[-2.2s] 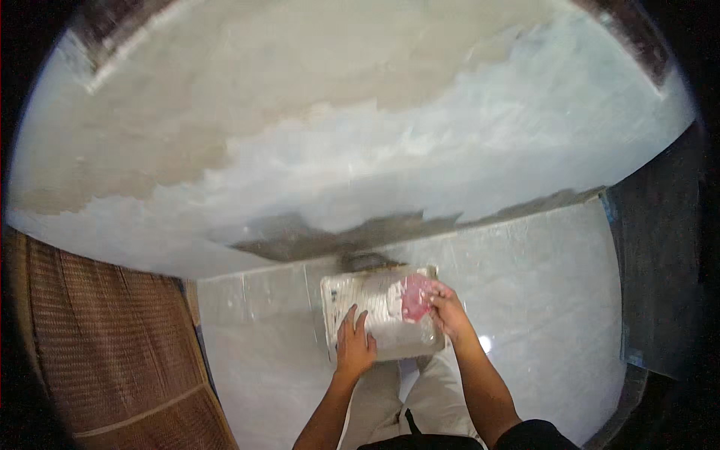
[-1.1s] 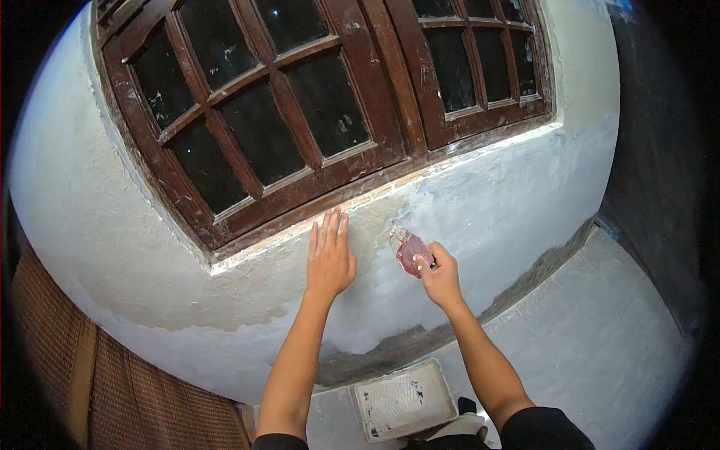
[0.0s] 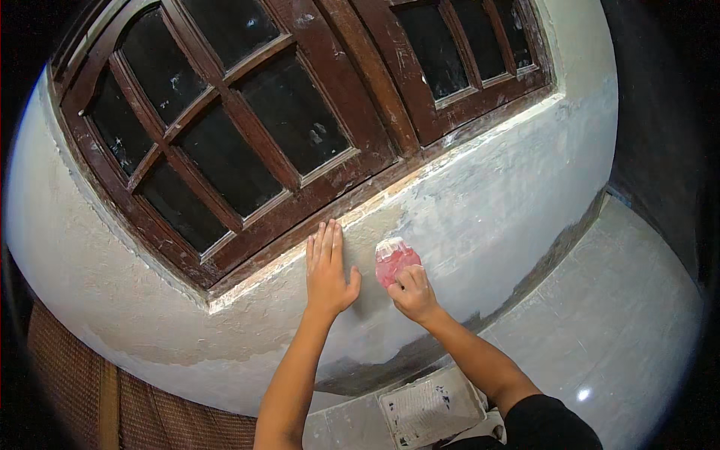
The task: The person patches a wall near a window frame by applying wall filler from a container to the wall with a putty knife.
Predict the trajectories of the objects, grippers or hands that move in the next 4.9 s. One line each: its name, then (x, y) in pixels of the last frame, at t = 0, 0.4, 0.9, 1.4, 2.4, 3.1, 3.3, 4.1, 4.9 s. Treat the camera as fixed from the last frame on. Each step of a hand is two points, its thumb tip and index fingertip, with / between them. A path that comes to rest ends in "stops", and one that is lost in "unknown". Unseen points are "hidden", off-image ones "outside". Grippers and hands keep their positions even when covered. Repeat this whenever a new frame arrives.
red plastic putty scraper: (396, 261) (398, 260) (411, 278) (405, 239) (421, 224) (417, 232) (427, 229) (412, 235) (427, 238)
right hand: (393, 289)/(397, 291) (390, 287)/(390, 286) (420, 292)/(421, 290) (416, 237)/(415, 221) (428, 225)/(430, 210) (421, 235)/(426, 219) (428, 233)/(436, 217) (423, 232)/(427, 216) (429, 240)/(436, 227)

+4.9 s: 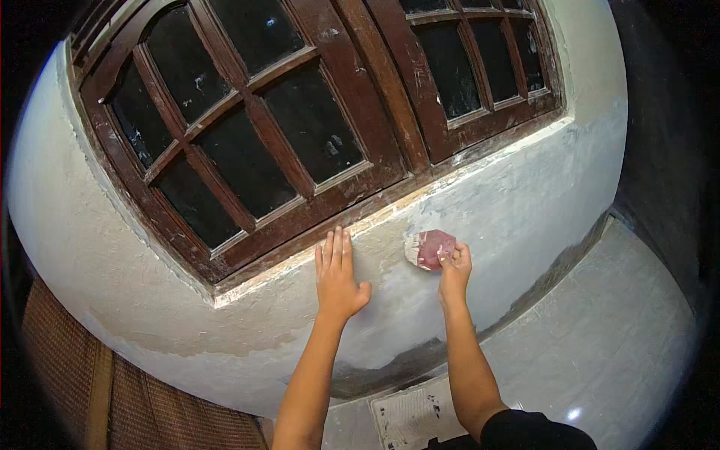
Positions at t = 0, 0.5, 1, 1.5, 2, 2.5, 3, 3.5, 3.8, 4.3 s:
red plastic putty scraper: (430, 250) (423, 246) (428, 242) (429, 233) (423, 239) (422, 240) (438, 229) (425, 238) (423, 244) (427, 249)
right hand: (431, 252)/(440, 240) (431, 245)/(437, 233) (436, 240)/(440, 228) (433, 236)/(438, 223) (433, 238)/(437, 225) (430, 239)/(433, 225) (439, 233)/(444, 219) (433, 238)/(436, 224) (432, 245)/(437, 231) (439, 246)/(443, 232)

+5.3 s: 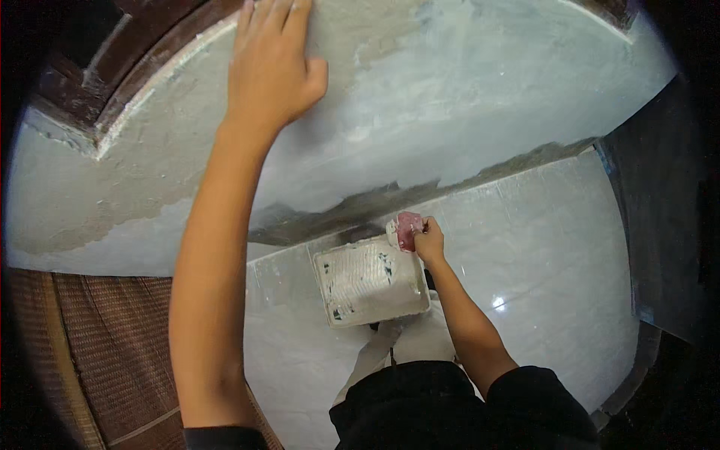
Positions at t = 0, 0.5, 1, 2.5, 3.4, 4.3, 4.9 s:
red plastic putty scraper: (406, 231) (410, 259) (410, 257) (396, 265) (386, 217) (365, 155) (370, 156)
left hand: (305, 57)/outside (353, 200)/(359, 156) (375, 263)/(372, 233) (369, 297)/(361, 274) (332, 256)/(322, 227) (335, 213)/(316, 185) (339, 211)/(319, 184)
right hand: (414, 225)/(417, 226) (414, 258)/(418, 258) (414, 256)/(417, 257) (406, 263)/(404, 258) (397, 233)/(391, 222) (357, 183)/(361, 186) (367, 178)/(371, 181)

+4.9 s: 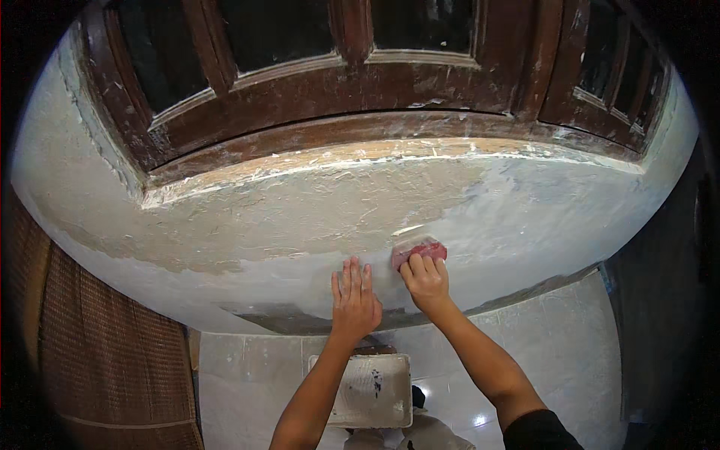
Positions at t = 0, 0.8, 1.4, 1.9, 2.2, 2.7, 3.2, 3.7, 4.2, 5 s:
red plastic putty scraper: (417, 252) (443, 238) (420, 230) (431, 217) (429, 214) (427, 230) (437, 210) (421, 228) (452, 202) (425, 225)
left hand: (373, 298)/(365, 265) (353, 225)/(334, 170) (354, 205)/(325, 150) (352, 209)/(320, 155) (352, 209)/(321, 153) (350, 210)/(321, 153) (349, 212)/(322, 153) (351, 215)/(320, 151) (358, 216)/(324, 150) (357, 215)/(321, 150)
right hand: (410, 272)/(413, 275) (461, 239)/(462, 223) (439, 233)/(427, 222) (450, 225)/(442, 209) (444, 221)/(440, 207) (449, 224)/(445, 209) (455, 219)/(453, 203) (446, 221)/(440, 207) (465, 207)/(459, 192) (449, 216)/(442, 201)

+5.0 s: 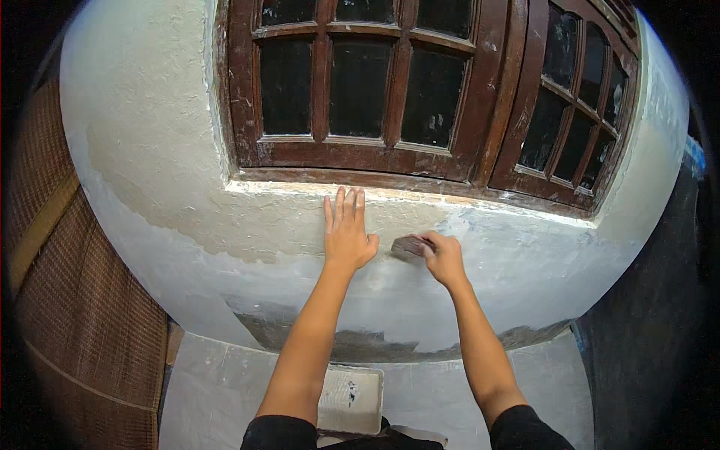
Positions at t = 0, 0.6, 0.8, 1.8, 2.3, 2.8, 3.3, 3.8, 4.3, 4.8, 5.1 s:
red plastic putty scraper: (411, 246) (412, 242) (422, 231) (415, 224) (400, 247) (406, 233) (408, 231) (411, 230) (406, 240) (421, 225) (425, 231)
right hand: (426, 243)/(423, 233) (426, 240)/(424, 232) (432, 235)/(430, 228) (430, 227)/(422, 218) (416, 242)/(406, 237) (422, 232)/(413, 225) (423, 233)/(416, 225) (426, 232)/(419, 224) (423, 236)/(419, 228) (431, 230)/(430, 220) (438, 234)/(438, 224)

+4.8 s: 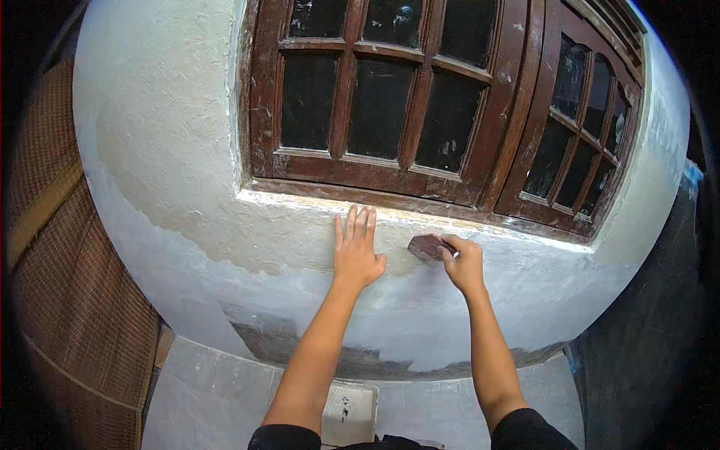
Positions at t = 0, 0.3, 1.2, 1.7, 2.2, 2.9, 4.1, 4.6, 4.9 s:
red plastic putty scraper: (428, 247) (431, 253) (413, 276) (420, 277) stops
right hand: (437, 253)/(437, 243) (444, 257)/(444, 246) (421, 286)/(427, 280) (425, 284)/(430, 278) (422, 283)/(427, 276) (421, 287)/(427, 282) (433, 282)/(439, 275) stops

